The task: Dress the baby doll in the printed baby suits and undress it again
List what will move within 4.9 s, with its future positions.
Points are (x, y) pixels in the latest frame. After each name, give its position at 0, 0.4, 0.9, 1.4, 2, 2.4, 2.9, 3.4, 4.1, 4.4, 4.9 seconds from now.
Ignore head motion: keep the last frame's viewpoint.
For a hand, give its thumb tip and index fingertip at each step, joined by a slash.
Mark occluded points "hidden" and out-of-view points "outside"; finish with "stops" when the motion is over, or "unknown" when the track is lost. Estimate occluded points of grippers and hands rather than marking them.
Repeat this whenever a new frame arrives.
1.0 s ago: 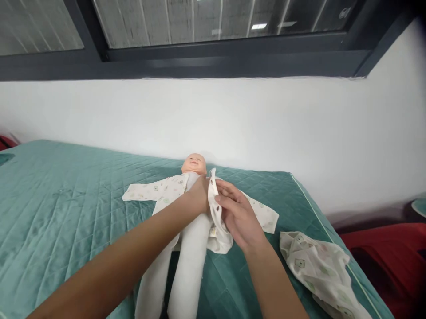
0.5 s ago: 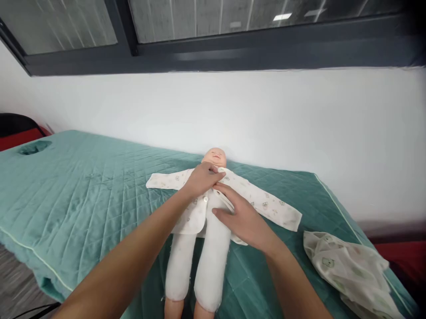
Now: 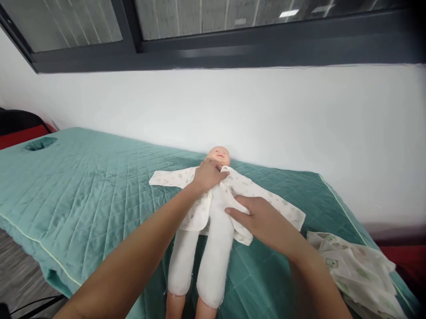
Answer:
white printed baby shirt: (220, 195) (217, 195) (205, 199) (210, 198) (210, 202) (212, 200) (223, 189) (224, 190) (221, 189) stops
left hand: (228, 172)/(221, 172) (211, 167)/(208, 161) (173, 227)/(179, 215) (177, 225)/(183, 218) (171, 225)/(173, 227) (172, 203)/(179, 199) (199, 171)/(208, 171) (164, 164)/(167, 164) (160, 168)/(153, 160) (189, 182)/(191, 172) (201, 215)/(204, 211)
right hand: (229, 207)/(239, 219) (199, 228)/(215, 236) (212, 205)/(210, 191) (232, 246)/(236, 235) (239, 256)/(244, 257) unknown

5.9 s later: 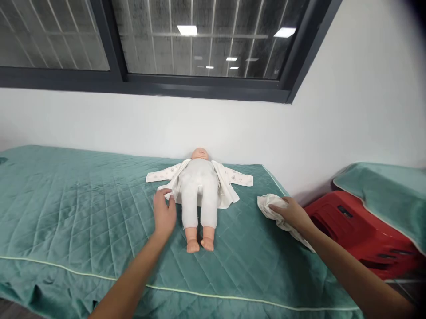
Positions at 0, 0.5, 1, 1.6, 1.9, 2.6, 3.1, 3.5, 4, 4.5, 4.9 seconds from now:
white printed baby pants: (280, 214) (228, 202) (201, 239) (209, 202) (196, 203) (185, 175) (197, 199) (182, 239) (185, 240) (187, 240) (194, 230)
left hand: (173, 196)/(172, 190) (236, 219)/(234, 206) (158, 168)/(167, 171) (194, 235)/(206, 216) (178, 185)/(188, 178) (142, 104)/(152, 104) (202, 158)/(200, 159) (199, 180)/(208, 186) (195, 198)/(205, 196) (195, 201)/(205, 201) (209, 209)/(215, 207)
right hand: (270, 204)/(277, 200) (246, 193)/(234, 186) (233, 192)/(224, 191) (241, 169)/(240, 166) (211, 216)/(210, 186) (206, 117)/(200, 116) (203, 122)/(203, 137) (200, 168)/(195, 181) (193, 204)/(188, 201) (196, 226)/(189, 220) (214, 194)/(204, 194)

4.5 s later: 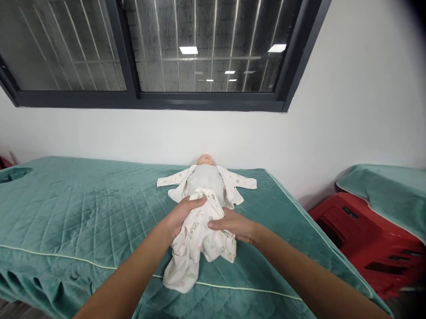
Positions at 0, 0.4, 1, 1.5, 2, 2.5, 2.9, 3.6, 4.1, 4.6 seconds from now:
white printed baby pants: (200, 235) (205, 227) (204, 250) (206, 248) (206, 223) (208, 216) (204, 213) (204, 208) stops
left hand: (207, 197)/(214, 200) (219, 204)/(224, 204) (215, 225)/(215, 226) (224, 225)/(225, 223) (224, 197)/(223, 197) (215, 193)/(213, 193) (201, 187)/(200, 193) (199, 188)/(199, 190) (205, 197)/(207, 192) (199, 187)/(202, 188)
right hand: (209, 218)/(202, 215) (222, 192)/(212, 193) (219, 226)/(214, 220) (230, 229)/(222, 221) (231, 203)/(227, 199) (227, 200)/(228, 196) (202, 194)/(201, 193) (205, 195)/(201, 191) (207, 189)/(208, 189) (204, 192)/(199, 190)

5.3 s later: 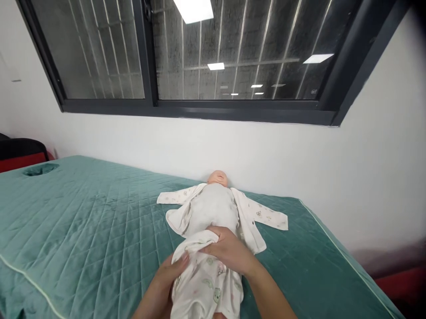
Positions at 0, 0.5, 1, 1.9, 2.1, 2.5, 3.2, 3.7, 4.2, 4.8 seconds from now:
white printed baby pants: (205, 279) (205, 297) (192, 314) (198, 283) (197, 281) (194, 281) (201, 266) (207, 268) (207, 259) (208, 247)
right hand: (199, 246)/(199, 245) (204, 266)/(201, 263) (196, 279)/(207, 272) (198, 265)/(190, 252) (196, 269)/(190, 256) (196, 258)/(187, 245) (201, 232)/(205, 234) (224, 229)/(224, 231) (223, 217)/(225, 220) (235, 210)/(239, 217)

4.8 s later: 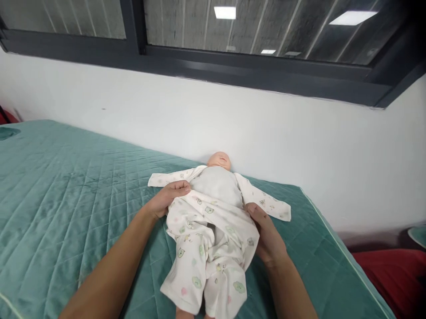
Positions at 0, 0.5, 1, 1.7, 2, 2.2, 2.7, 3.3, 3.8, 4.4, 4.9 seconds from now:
white printed baby pants: (210, 248) (208, 255) (208, 256) (208, 252) (207, 255) (207, 253) (204, 246) (205, 247) (206, 248) (205, 251) (206, 239)
left hand: (192, 188)/(187, 193) (188, 215)/(186, 210) (188, 212)/(189, 210) (193, 216)/(198, 220) (191, 213)/(201, 208) (190, 215)/(201, 208) (195, 208)/(199, 203) (195, 206)/(199, 207) (191, 192)/(189, 189) (204, 205)/(197, 202) (202, 179)/(196, 182)
right hand: (245, 207)/(248, 213) (235, 222)/(238, 221) (233, 224)/(228, 219) (233, 227)/(225, 212) (232, 224)/(228, 220) (228, 222)/(224, 214) (224, 223)/(219, 200) (230, 214)/(225, 209) (238, 208)/(238, 207) (224, 210)/(233, 212) (231, 183)/(233, 188)

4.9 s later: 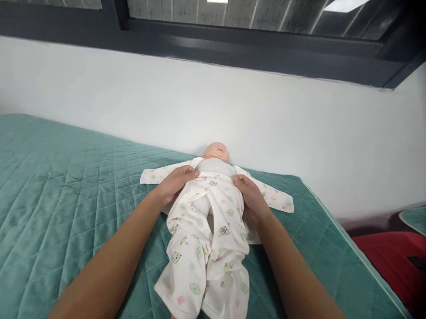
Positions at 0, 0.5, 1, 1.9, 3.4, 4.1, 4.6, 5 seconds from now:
left hand: (201, 173)/(194, 177) (191, 181)/(189, 186) (182, 195)/(184, 192) (195, 194)/(204, 184) (192, 188)/(196, 191) (203, 180)/(203, 178) (204, 171)/(200, 173) (211, 166)/(206, 170)
right hand: (233, 176)/(234, 181) (234, 186)/(241, 198) (239, 206)/(240, 202) (236, 198)/(231, 193) (235, 196)/(228, 193) (230, 185)/(231, 182) (226, 178)/(233, 187) (230, 171)/(232, 179)

